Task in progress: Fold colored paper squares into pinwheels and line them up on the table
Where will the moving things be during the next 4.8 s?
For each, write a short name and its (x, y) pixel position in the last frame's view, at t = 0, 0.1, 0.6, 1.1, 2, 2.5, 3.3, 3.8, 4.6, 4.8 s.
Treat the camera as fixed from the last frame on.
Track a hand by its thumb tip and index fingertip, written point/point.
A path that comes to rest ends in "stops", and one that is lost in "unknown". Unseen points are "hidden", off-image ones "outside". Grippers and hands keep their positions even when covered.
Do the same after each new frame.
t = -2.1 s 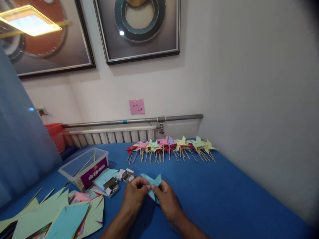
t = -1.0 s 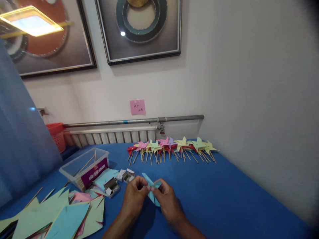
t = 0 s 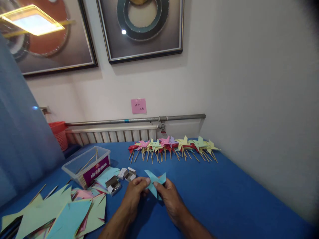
light blue paper pinwheel: (156, 182) (154, 184) (154, 187) (154, 186) (151, 188) (149, 190) (156, 182) (158, 180) stops
thin wooden stick: hidden hidden hidden hidden hidden hidden (120, 151) (141, 176) (139, 180) (138, 181)
left hand: (151, 177)/(149, 184) (153, 182)/(150, 187) (153, 185)/(149, 189) (153, 186)/(150, 187) unknown
right hand: (153, 180)/(154, 182) (151, 182)/(152, 183) (150, 184)/(151, 183) (150, 184)/(150, 183) (148, 187)/(148, 186) (147, 189)/(146, 187) (153, 181)/(153, 181) (154, 179)/(158, 179) stops

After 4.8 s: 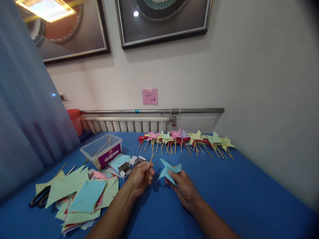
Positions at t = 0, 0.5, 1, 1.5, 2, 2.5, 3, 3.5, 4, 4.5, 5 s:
light blue paper pinwheel: (169, 171) (171, 169) (171, 170) (171, 171) (171, 171) (171, 171) (172, 171) (167, 165) (158, 156) (162, 156) (180, 146)
thin wooden stick: (149, 169) (160, 178) (160, 177) (160, 177) hidden hidden hidden (159, 172) (154, 168) (159, 168) (177, 159)
left hand: (151, 162)/(151, 164) (161, 179)/(157, 183) (159, 178)/(159, 182) (158, 176)/(160, 181) (161, 176)/(161, 181) (159, 177)/(161, 182) (160, 177)/(163, 182) (161, 172)/(159, 177) (157, 165)/(153, 169) (162, 166)/(157, 172) (163, 168)/(159, 173)

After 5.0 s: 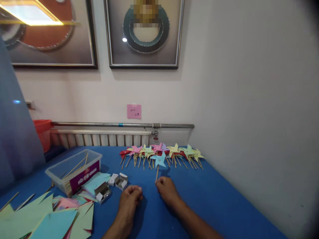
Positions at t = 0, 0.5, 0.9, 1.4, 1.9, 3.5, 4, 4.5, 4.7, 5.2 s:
light blue paper pinwheel: (159, 160) (187, 150) stops
thin wooden stick: (158, 173) (190, 160) (188, 161) stops
light blue slit paper square: (54, 226) (54, 226) (54, 226) (54, 226) (54, 226) hidden (121, 189) (135, 187) (134, 190) (143, 194)
left hand: (144, 185)/(140, 191) (146, 188)/(142, 194) (147, 190)/(142, 196) (148, 192)/(143, 198) (148, 206)/(148, 210) unknown
right hand: (156, 180)/(156, 186) (190, 165)/(189, 168) (190, 166)/(189, 168) (181, 174)/(179, 178) outside (141, 207)/(145, 219) (137, 192)/(135, 200) (145, 185)/(142, 186) (142, 187)/(139, 186) (143, 186)/(138, 187)

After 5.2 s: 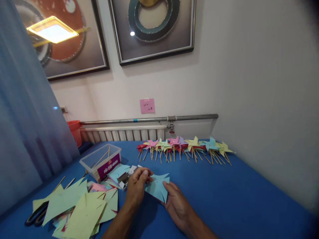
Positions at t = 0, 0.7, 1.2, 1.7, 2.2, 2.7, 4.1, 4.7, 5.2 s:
light blue slit paper square: (158, 187) (158, 184) (161, 186) (163, 188) (163, 189) (164, 185) (160, 187) (158, 188) (156, 187)
left hand: (149, 168)/(150, 173) (154, 176)/(149, 178) (154, 175)/(150, 177) (155, 181)/(157, 182) (151, 180)/(156, 183) (154, 180)/(155, 179) (159, 184)/(153, 186) (159, 185)/(152, 187) (157, 182)/(150, 186)
right hand: (160, 179)/(156, 179) (162, 177)/(157, 176) (159, 180)/(156, 180) (160, 177)/(157, 182) (160, 178)/(159, 184) (159, 180)/(157, 182) (157, 184)/(156, 183) (156, 184)/(156, 182) (158, 182)/(156, 181)

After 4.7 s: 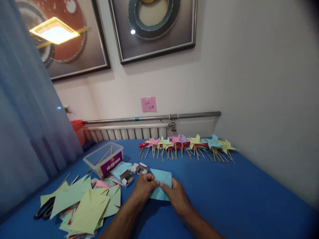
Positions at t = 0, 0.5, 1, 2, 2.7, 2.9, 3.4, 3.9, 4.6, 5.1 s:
light blue slit paper square: (160, 185) (158, 183) (152, 179) (158, 183) (160, 184) (160, 184) (159, 180) (161, 181) (162, 181) (159, 190)
left hand: (161, 182)/(154, 184) (159, 179)/(152, 183) (153, 176)/(146, 179) (160, 181)/(154, 184) (162, 180)/(154, 185) (163, 182)/(154, 185) (161, 179)/(154, 182) (161, 180)/(156, 184) (163, 178)/(157, 182) (157, 176)/(156, 170)
right hand: (158, 181)/(158, 179) (160, 179)/(158, 178) (161, 183)/(155, 179) (159, 182)/(161, 186) (161, 185)/(163, 187) (161, 184)/(163, 187) (160, 178)/(161, 170) (160, 180)/(158, 178) (161, 179)/(159, 178) (156, 188)/(154, 188)

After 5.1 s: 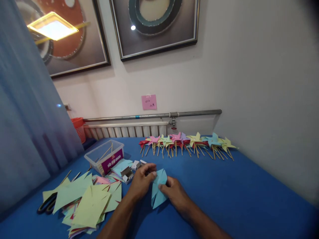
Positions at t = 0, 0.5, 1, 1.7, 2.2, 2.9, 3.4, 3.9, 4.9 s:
light blue slit paper square: (159, 187) (162, 186) (163, 186) (163, 185) (165, 183) (165, 178) (164, 178) (164, 180) hidden
left hand: (157, 173)/(156, 166) (155, 180)/(161, 180) (155, 181)/(163, 182) (156, 178)/(164, 182) (153, 191)/(167, 180) (157, 179)/(159, 183) (155, 179)/(157, 183) (155, 181)/(156, 184) (143, 161)/(144, 164)
right hand: (156, 184)/(154, 184) (158, 182)/(157, 182) (159, 182)/(158, 182) (160, 180)/(161, 183) (163, 176)/(164, 177) (158, 175)/(161, 179) stops

